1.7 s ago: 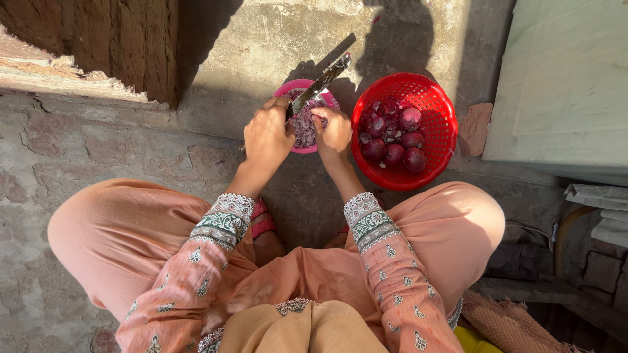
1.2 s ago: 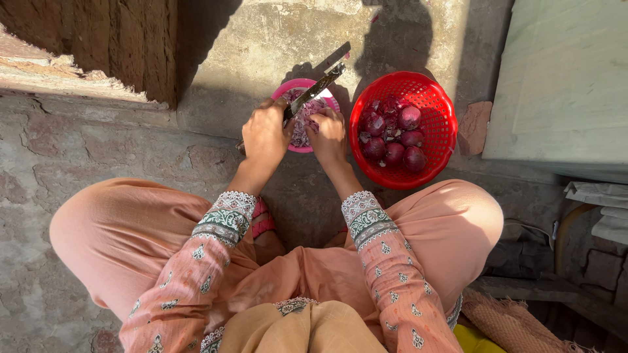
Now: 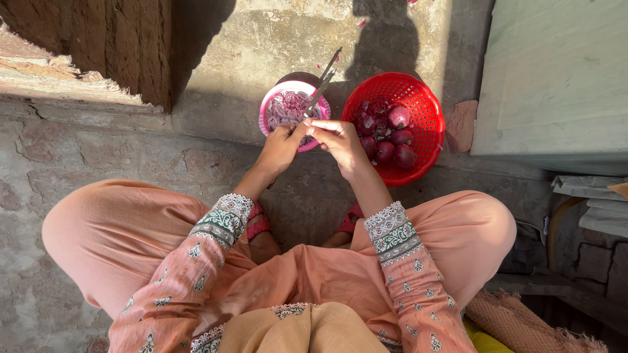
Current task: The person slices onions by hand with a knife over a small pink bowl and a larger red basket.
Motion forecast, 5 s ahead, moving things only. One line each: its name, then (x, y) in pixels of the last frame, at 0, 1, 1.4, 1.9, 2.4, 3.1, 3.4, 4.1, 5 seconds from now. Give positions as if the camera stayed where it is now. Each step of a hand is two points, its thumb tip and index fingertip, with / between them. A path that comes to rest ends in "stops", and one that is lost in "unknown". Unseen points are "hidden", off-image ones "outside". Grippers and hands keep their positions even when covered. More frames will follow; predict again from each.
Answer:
kitchen knife with dark handle: (307, 114) (307, 113) (307, 116) (308, 117) (287, 108) (283, 111) (278, 111) (273, 132) (280, 141)
left hand: (307, 119)/(303, 139) (308, 123)/(299, 144) (307, 123)/(299, 145) (309, 123)/(295, 143) (292, 116)/(276, 118) (282, 106)/(271, 118) (292, 120)/(265, 124) (267, 153)/(265, 142) (276, 146)/(267, 141)
right hand: (310, 130)/(306, 122) (316, 127)/(321, 114) (315, 128)/(335, 108) (312, 129)/(336, 108) (313, 121)/(325, 105) (328, 126)/(338, 100) (357, 136)/(362, 107) (358, 123)/(363, 105) (355, 125)/(356, 110)

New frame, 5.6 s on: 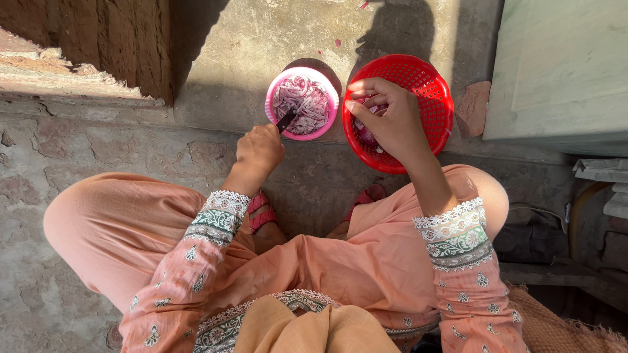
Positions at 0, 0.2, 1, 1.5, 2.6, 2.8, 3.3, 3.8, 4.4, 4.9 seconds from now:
kitchen knife with dark handle: (280, 126) (282, 130) (274, 123) (282, 137) (273, 126) (271, 122) (265, 121) (261, 120) (259, 119) (255, 120)
small pink bowl of sliced onions: (301, 103) (301, 103) (301, 103) (301, 103) (300, 102) (302, 103) (282, 101) stops
left hand: (276, 142)/(266, 133) (277, 135)/(270, 132) (269, 138)/(268, 128) (277, 151)/(274, 142) (263, 140)/(264, 135) (261, 137)/(264, 132) (258, 138)/(259, 130) (253, 133)/(258, 124) (250, 129)/(253, 124) (249, 131)/(250, 127)
right hand: (352, 107)/(353, 90) (352, 107)/(354, 90) (360, 98)/(362, 85) (356, 100)/(359, 88) (328, 117)/(325, 103) (325, 131)/(329, 102) (314, 130)/(322, 101) (332, 120)/(347, 98) (328, 118)/(333, 104) (303, 104)/(305, 102)

